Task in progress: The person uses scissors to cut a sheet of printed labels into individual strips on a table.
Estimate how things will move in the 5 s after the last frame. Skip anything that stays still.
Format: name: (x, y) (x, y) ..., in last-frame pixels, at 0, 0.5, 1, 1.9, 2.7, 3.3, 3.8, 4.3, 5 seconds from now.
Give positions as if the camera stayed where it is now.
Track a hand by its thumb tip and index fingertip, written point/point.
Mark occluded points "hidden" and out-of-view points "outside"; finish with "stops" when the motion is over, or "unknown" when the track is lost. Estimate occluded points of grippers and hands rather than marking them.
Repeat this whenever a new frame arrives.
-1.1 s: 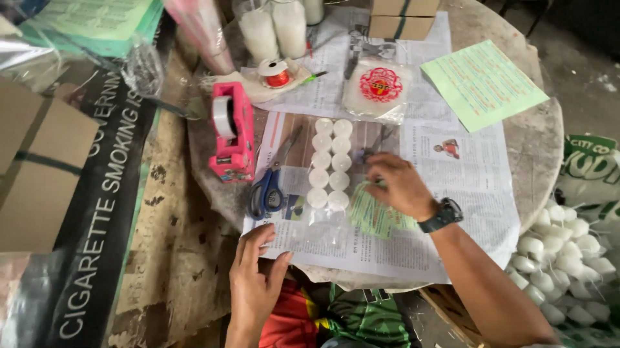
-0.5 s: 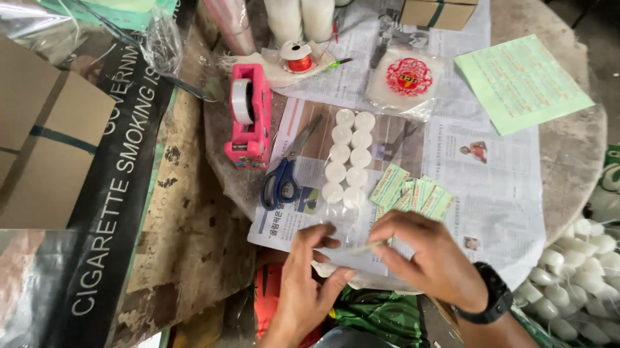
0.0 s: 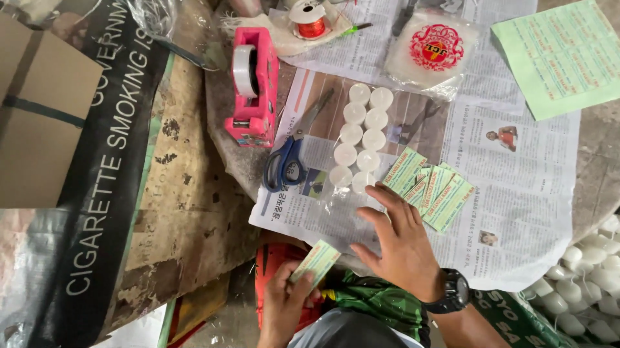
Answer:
green printed label strip: (316, 263) (336, 224) (349, 212) (355, 195) (364, 182) (363, 174) stops
left hand: (310, 272)/(313, 269) (331, 233)/(338, 230) (339, 221)/(345, 227) (355, 217)/(359, 209) (355, 206)/(354, 220) (352, 218)/(357, 203) (351, 220)/(357, 203) (349, 235)/(356, 213) (318, 225)/(322, 216)
right hand: (352, 241)/(362, 213) (360, 223)/(366, 224) (360, 228)/(366, 231) (362, 229)/(369, 233) (361, 236)/(366, 238) (363, 239)/(368, 241) (366, 239)/(370, 240) (366, 236)/(372, 236) (388, 237)/(384, 222)

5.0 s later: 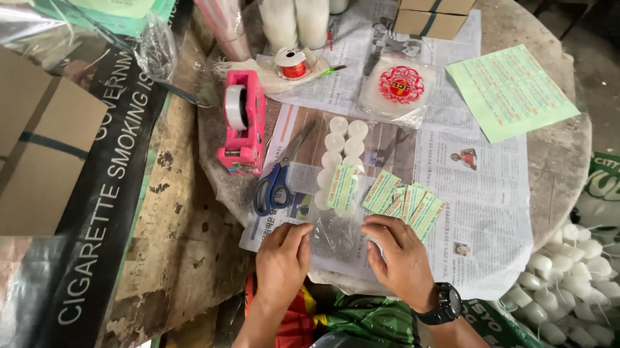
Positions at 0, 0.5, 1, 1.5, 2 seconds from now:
clear plastic bag of white candles: (341, 166) (341, 166) (337, 172) (331, 171) (371, 190)
left hand: (304, 236)/(308, 227) (317, 241)/(307, 220) (322, 244)/(325, 239) (308, 222)/(290, 190) (312, 206)/(298, 178)
right hand: (369, 242)/(364, 228) (332, 271)/(335, 225) (330, 227)/(328, 213) (345, 213)/(341, 209) (434, 159)/(426, 162)

